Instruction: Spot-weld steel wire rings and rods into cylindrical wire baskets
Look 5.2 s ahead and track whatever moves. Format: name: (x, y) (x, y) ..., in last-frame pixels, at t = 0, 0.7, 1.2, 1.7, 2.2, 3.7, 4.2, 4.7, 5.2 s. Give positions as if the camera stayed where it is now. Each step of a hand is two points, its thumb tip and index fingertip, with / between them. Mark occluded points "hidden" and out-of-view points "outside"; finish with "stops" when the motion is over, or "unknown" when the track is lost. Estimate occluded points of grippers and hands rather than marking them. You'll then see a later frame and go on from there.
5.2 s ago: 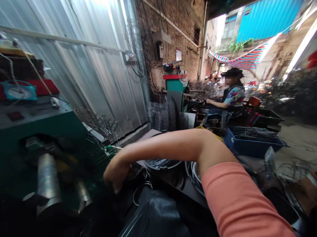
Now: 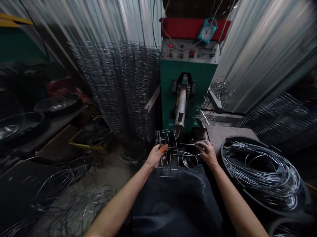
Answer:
cylindrical wire basket: (167, 153) (167, 152) (167, 151) (167, 152) (167, 149) (166, 146) (158, 160) (169, 207) (171, 174)
U-shaped wire handle: (192, 145) (187, 141) (188, 139) (188, 139) (187, 142) (188, 138) (184, 150) (207, 168) (206, 159)
left hand: (169, 145)/(166, 147) (169, 142)/(166, 145) (169, 140)/(166, 143) (169, 138)/(166, 142) (169, 137)/(166, 140) (170, 132)/(166, 136) (158, 150)/(155, 152) (155, 170)/(154, 177) (157, 156)/(168, 163)
right hand: (197, 144)/(194, 144) (191, 141)/(188, 141) (190, 139)/(189, 140) (190, 139)/(189, 141) (185, 144)/(184, 144) (191, 138)/(191, 139) (193, 160)/(192, 155) (193, 212)/(185, 200) (189, 199)/(183, 198)

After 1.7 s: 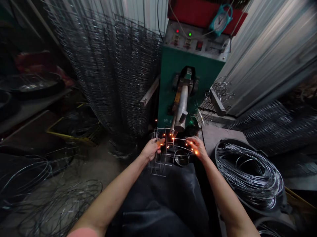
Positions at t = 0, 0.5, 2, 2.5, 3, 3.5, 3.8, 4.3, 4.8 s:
cylindrical wire basket: (162, 152) (163, 149) (162, 146) (152, 162) (161, 212) (165, 176) (164, 176) (159, 168) (161, 156)
U-shaped wire handle: (185, 140) (184, 143) (186, 139) (181, 152) (203, 173) (202, 162) (195, 166) (188, 163) (181, 150)
left hand: (166, 139)/(162, 142) (166, 137)/(162, 139) (167, 131)/(163, 135) (154, 152)/(150, 153) (148, 173)/(147, 180) (151, 157)/(162, 163) (153, 179)/(149, 168) (159, 166)/(154, 153) (163, 155)/(157, 143)
right hand: (188, 140)/(186, 141) (182, 145)/(181, 145) (189, 138)/(188, 140) (190, 164)/(189, 158) (185, 215)/(178, 204) (183, 205)/(177, 203) (175, 191)/(172, 194) (198, 165)/(197, 162) (184, 148)/(185, 149)

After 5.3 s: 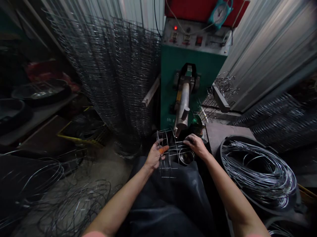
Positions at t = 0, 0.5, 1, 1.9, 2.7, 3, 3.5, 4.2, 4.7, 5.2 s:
cylindrical wire basket: (167, 153) (169, 151) (169, 152) (167, 146) (167, 143) (168, 145) (168, 143) (156, 165) (175, 225) outside
U-shaped wire handle: (184, 143) (184, 139) (185, 138) (187, 134) (187, 131) (188, 133) (189, 132) (197, 154) (181, 170) (185, 147)
left hand: (169, 147)/(162, 140) (170, 143)/(164, 137) (171, 142)/(164, 137) (169, 139)/(163, 133) (169, 135)/(163, 131) (169, 135)/(163, 131) (170, 134)/(164, 129) (143, 159)/(146, 146) (136, 164)/(136, 142) (168, 160)/(172, 140)
right hand: (183, 140)/(184, 143) (184, 136)/(185, 138) (184, 137)/(185, 137) (185, 139)/(187, 142) (183, 135)/(186, 138) (184, 136)/(186, 138) (184, 136)/(186, 137) (213, 159)/(215, 150) (194, 170)/(192, 164) (212, 153)/(203, 143)

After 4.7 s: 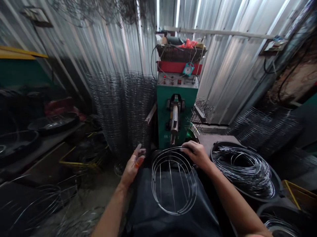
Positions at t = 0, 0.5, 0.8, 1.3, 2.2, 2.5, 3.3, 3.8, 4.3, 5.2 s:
cylindrical wire basket: (174, 184) (172, 202) (174, 211) (170, 212) (169, 211) (176, 208) (174, 204) (174, 204) (174, 203) (174, 207)
U-shaped wire handle: (174, 151) (176, 138) (175, 141) (170, 148) (169, 147) (171, 146) (171, 145) (171, 144) (171, 144) (172, 147)
left hand: (145, 156)/(143, 145) (166, 141)/(167, 135) (168, 143)/(168, 140) (165, 147)/(164, 147) (164, 147)/(167, 146) (165, 146)/(168, 144) (164, 146)/(168, 145) (165, 146)/(168, 146) stops
right hand: (182, 149)/(181, 148) (191, 140)/(187, 136) (184, 143)/(181, 143) (179, 149)/(177, 149) (177, 147)/(175, 148) (179, 147)/(176, 146) (180, 146)/(177, 146) (178, 145)/(177, 147) (178, 145)/(178, 147) (182, 148)/(181, 152)

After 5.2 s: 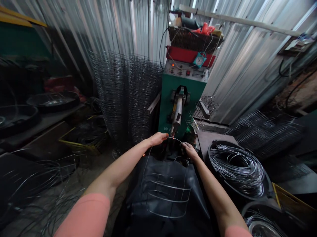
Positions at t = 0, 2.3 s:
right hand: (182, 142)/(180, 145) outside

